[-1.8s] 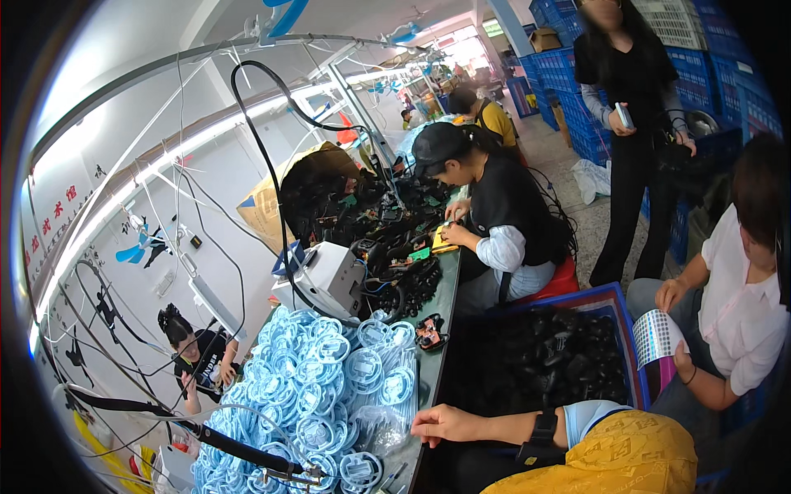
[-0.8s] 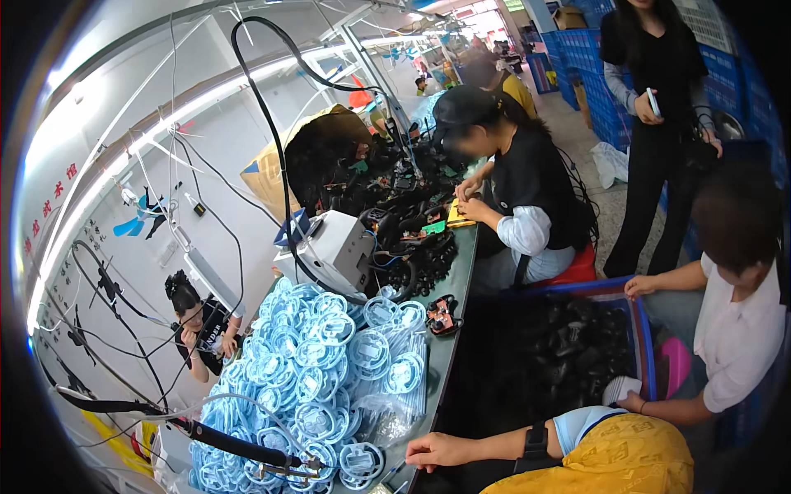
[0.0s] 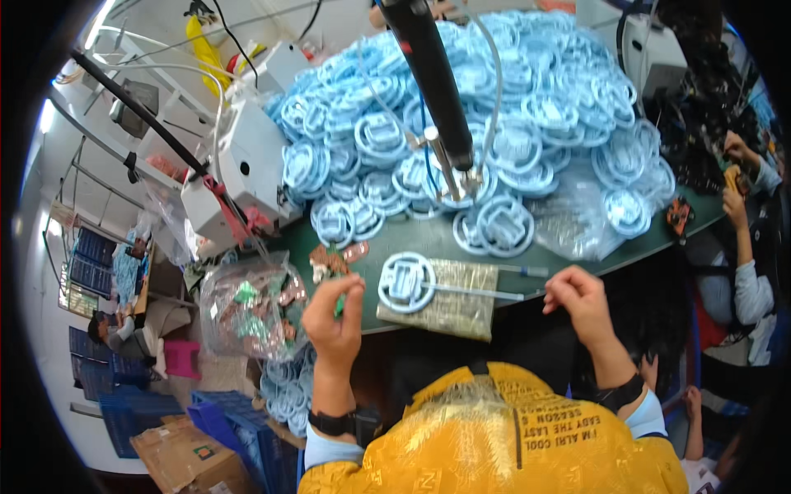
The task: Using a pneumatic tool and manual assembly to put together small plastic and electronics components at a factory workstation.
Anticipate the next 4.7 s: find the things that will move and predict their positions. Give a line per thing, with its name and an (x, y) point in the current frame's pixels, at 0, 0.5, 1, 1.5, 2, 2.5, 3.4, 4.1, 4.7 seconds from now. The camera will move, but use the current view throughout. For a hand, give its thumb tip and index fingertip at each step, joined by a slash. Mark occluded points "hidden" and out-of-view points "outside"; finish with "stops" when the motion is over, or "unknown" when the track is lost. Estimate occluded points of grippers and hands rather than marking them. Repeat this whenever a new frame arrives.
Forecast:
light blue plastic wheel with thin rod: (407, 283) (410, 291) (420, 301) (412, 298) (413, 301) (421, 299) (425, 281) (419, 286) (428, 287)
left hand: (358, 289)/(354, 280) (410, 317)/(397, 273) (413, 317)/(384, 266) (374, 271)/(338, 238) (421, 325)/(406, 265) (437, 326)/(416, 272) (429, 301)/(414, 258) (426, 303)/(408, 263) (438, 308)/(416, 270)
right hand: (552, 284)/(549, 289) (448, 272)/(449, 257) (462, 267)/(470, 248) (668, 161)/(748, 138) (456, 265)/(462, 247) (412, 252)/(406, 235) (463, 296)/(474, 280) (504, 325)/(543, 252) (445, 131)/(462, 90)

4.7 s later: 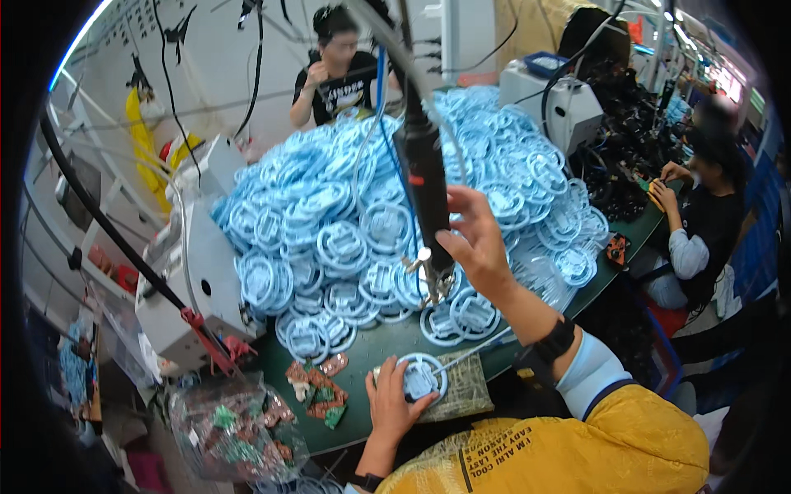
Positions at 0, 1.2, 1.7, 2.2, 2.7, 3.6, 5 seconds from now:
light blue plastic wheel with thin rod: (421, 378) (386, 399) (397, 398) (399, 388) (393, 384) (440, 395) (400, 400)
black pneumatic screwdriver: (428, 191) (433, 218) (415, 209) stops
left hand: (434, 394)/(405, 364) (404, 422)/(366, 391) (403, 407)/(392, 402) (412, 402)/(380, 381) (401, 393)/(384, 384) (420, 418)/(419, 405) (379, 394)/(379, 377)
right hand: (435, 236)/(444, 193) (406, 251)/(409, 202) (416, 414)/(420, 389) (423, 367)/(437, 368) (405, 418)/(413, 399) (449, 387)/(435, 385) (432, 416)/(434, 400)

